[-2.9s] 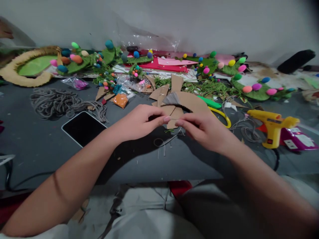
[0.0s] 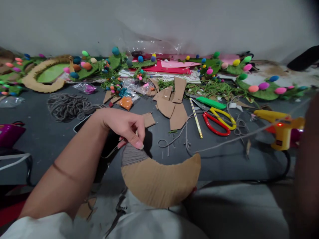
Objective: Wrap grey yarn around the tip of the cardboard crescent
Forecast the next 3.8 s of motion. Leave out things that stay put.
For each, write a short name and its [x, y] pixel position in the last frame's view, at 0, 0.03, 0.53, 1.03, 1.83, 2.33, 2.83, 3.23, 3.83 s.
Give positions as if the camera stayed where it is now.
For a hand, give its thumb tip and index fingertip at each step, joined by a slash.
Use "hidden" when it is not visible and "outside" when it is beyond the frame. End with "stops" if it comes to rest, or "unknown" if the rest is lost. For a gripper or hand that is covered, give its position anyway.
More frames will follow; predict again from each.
cardboard crescent: [159, 185] [157, 185] [219, 49] [221, 106] [200, 100] [199, 101] [192, 99] [164, 96] [166, 139]
grey yarn strand: hidden hidden [195, 114] [186, 122] [178, 128] [176, 127] [180, 123] [194, 116] [179, 122]
left hand: [144, 148]/[136, 154] [143, 149]/[135, 154] [160, 104]/[163, 101] [172, 115]/[167, 110] [172, 123]/[170, 125] [176, 118]/[173, 125] [171, 111]/[169, 118] [136, 76]/[129, 72] [172, 113]/[168, 111]

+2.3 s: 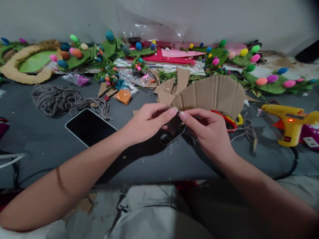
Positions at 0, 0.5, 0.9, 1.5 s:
cardboard crescent: [209, 94] [202, 90] [169, 88] [170, 136]
grey yarn strand: [181, 123] [186, 119] [203, 111] [185, 118]
left hand: [182, 113]/[178, 122] [178, 105]/[174, 113] [136, 62]/[127, 57] [177, 107]/[172, 105]
right hand: [181, 115]/[179, 117] [190, 110]/[185, 117] [221, 114]/[220, 117] [185, 116]/[188, 122]

